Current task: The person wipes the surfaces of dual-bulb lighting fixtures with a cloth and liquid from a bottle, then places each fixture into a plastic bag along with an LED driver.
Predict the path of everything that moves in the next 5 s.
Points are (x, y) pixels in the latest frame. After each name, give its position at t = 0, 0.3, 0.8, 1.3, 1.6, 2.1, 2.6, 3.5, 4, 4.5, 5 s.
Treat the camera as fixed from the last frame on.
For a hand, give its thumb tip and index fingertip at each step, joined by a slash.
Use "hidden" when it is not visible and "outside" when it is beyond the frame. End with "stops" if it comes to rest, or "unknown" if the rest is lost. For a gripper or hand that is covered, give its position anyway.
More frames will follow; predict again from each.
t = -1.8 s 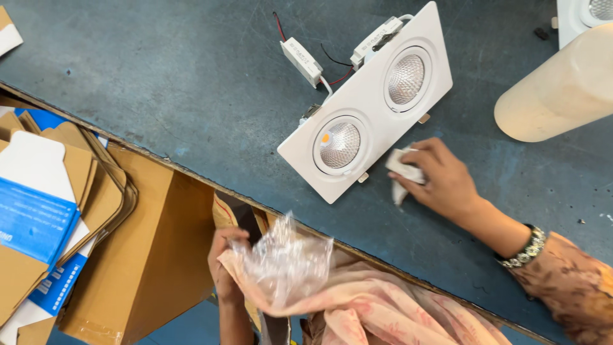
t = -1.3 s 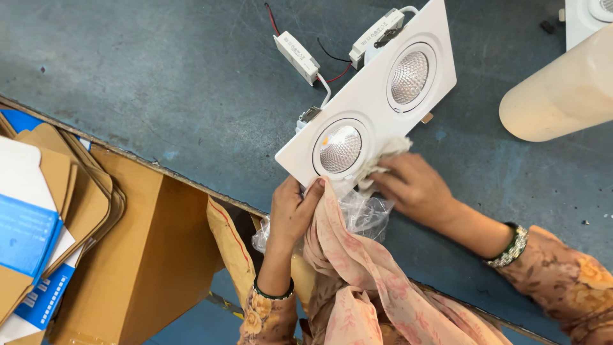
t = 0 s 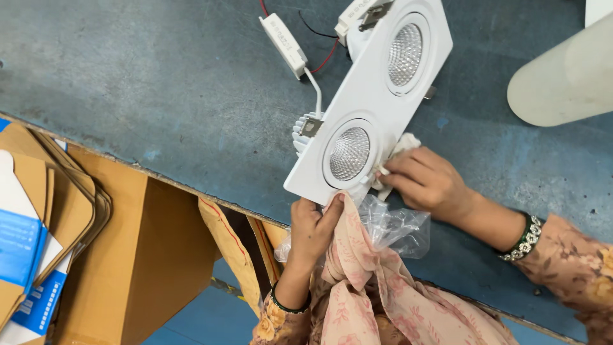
white wiping cloth: (397, 159) (398, 155) (409, 157) (406, 161) (401, 159) (401, 159) (402, 157) (416, 145) (412, 149) (413, 135) (394, 168)
right hand: (396, 168)/(388, 167) (399, 169)/(393, 165) (382, 174)/(392, 171) (382, 175)/(389, 170) (380, 175)/(389, 170) (378, 174)/(390, 171) (378, 173)/(390, 170) (378, 174)/(385, 170) (376, 174)/(383, 170) (405, 127)/(409, 118) (387, 168)/(387, 155)

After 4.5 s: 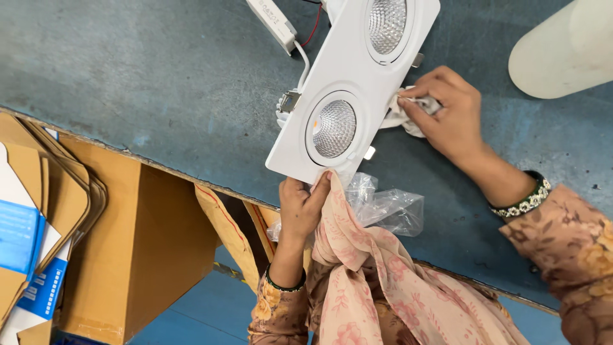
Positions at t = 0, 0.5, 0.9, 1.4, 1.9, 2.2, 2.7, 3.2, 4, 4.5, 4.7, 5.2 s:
white wiping cloth: (408, 112) (389, 148) (387, 153) (384, 151) (384, 150) (388, 145) (388, 147) (387, 146) (387, 147) (387, 154) stops
right hand: (400, 104)/(404, 95) (382, 149)/(381, 134) (378, 146)/(380, 141) (374, 145)/(380, 141) (372, 144)/(378, 138) (374, 142)/(380, 136) (375, 142)/(382, 137) (374, 142)/(382, 137) (374, 144)/(381, 139) (376, 147)/(382, 143) stops

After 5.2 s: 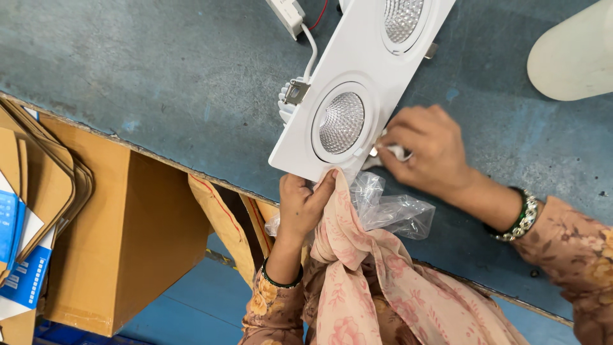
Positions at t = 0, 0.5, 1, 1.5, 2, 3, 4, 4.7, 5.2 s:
white dual-bulb light fixture: (369, 68) (370, 68) (372, 67) (371, 68) (368, 72) (369, 70) (375, 52) (372, 56) (370, 59)
white wiping cloth: (393, 152) (395, 151) (400, 145) (402, 140) (401, 141) (399, 143) (403, 123) (453, 119) (439, 118)
clear plastic bag: (390, 210) (392, 210) (393, 209) (394, 209) (395, 211) (394, 211) (392, 210) (385, 199) (356, 213)
left hand: (334, 172)/(330, 165) (334, 173)/(331, 164) (335, 172)/(332, 163) (336, 173)/(332, 164) (337, 173)/(331, 164) (336, 172)/(331, 163) (335, 173)/(329, 163) (326, 164)/(320, 152) (301, 191)/(297, 177)
right hand: (380, 142)/(388, 141) (382, 144)/(389, 141) (384, 140)/(392, 138) (385, 137)/(394, 137) (384, 139)/(391, 139) (381, 142)/(390, 141) (383, 114)/(387, 105) (487, 103)/(482, 87) (469, 145)/(471, 133)

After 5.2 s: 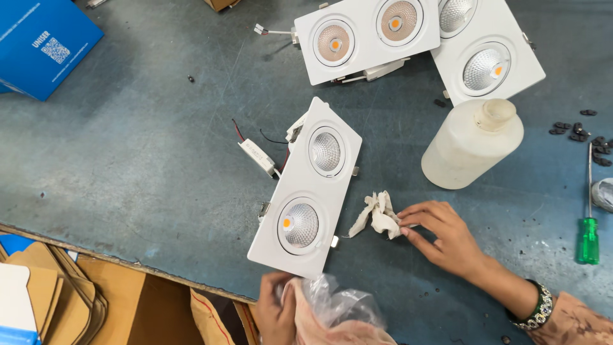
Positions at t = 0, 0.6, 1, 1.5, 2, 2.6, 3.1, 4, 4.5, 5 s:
white wiping cloth: (379, 215) (379, 212) (382, 213) (388, 212) (391, 219) stops
clear plastic bag: (340, 303) (404, 318) (424, 307) (429, 307) (360, 324) (359, 325) (409, 301) (393, 194) (392, 224) (369, 179)
left hand: (290, 285)/(286, 273) (379, 303)/(377, 288) (392, 272)/(389, 266) (397, 272)/(394, 262) (402, 283)/(398, 283) (412, 297)/(428, 300) (370, 287)/(372, 269) (369, 289)/(328, 244) outside/(338, 298) (242, 333)/(249, 283)
right hand: (406, 232)/(404, 223) (405, 234)/(404, 226) (406, 236)/(402, 229) (416, 234)/(411, 225) (400, 336)/(386, 321) (396, 329)/(398, 324) (448, 306)/(425, 255) (448, 180)/(444, 171) (471, 167)/(448, 167) (487, 150)/(449, 144)

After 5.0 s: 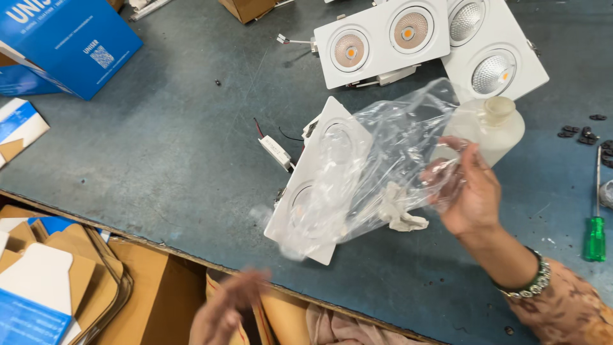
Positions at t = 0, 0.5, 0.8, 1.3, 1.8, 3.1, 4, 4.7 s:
clear plastic bag: (369, 172) (331, 221) (284, 223) (311, 242) (277, 261) (342, 265) (244, 211) (237, 182)
left hand: (248, 308)/(256, 268) (263, 268)/(256, 250) (203, 273)/(199, 266) (206, 273)/(196, 242) (188, 300)/(178, 286) (308, 296)/(319, 266) (112, 235)/(94, 235) (225, 242)/(222, 235)
right hand: (475, 146)/(442, 141) (388, 221)/(367, 211) (388, 220)/(364, 220) (415, 204)/(366, 211) (388, 247)/(363, 255) (377, 255)/(347, 239) (350, 194)/(319, 184) (279, 252)/(258, 226)

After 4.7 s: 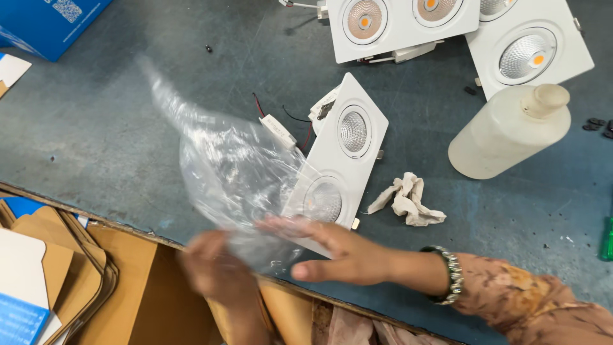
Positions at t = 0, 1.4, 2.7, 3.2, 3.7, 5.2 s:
white wiping cloth: (407, 199) (398, 182) (428, 168) (452, 192) stops
clear plastic bag: (239, 172) (231, 158) (208, 191) (146, 238) (238, 177) (246, 157)
left hand: (225, 241)/(223, 234) (269, 200)/(265, 189) (152, 218)/(134, 211) (272, 273)/(264, 277) (219, 236)/(199, 224) (271, 205)/(260, 193)
right hand: (300, 271)/(269, 231) (400, 192)/(395, 185) (405, 197)/(404, 178) (301, 188)/(300, 165) (302, 173)/(306, 161) (382, 133)/(394, 109)

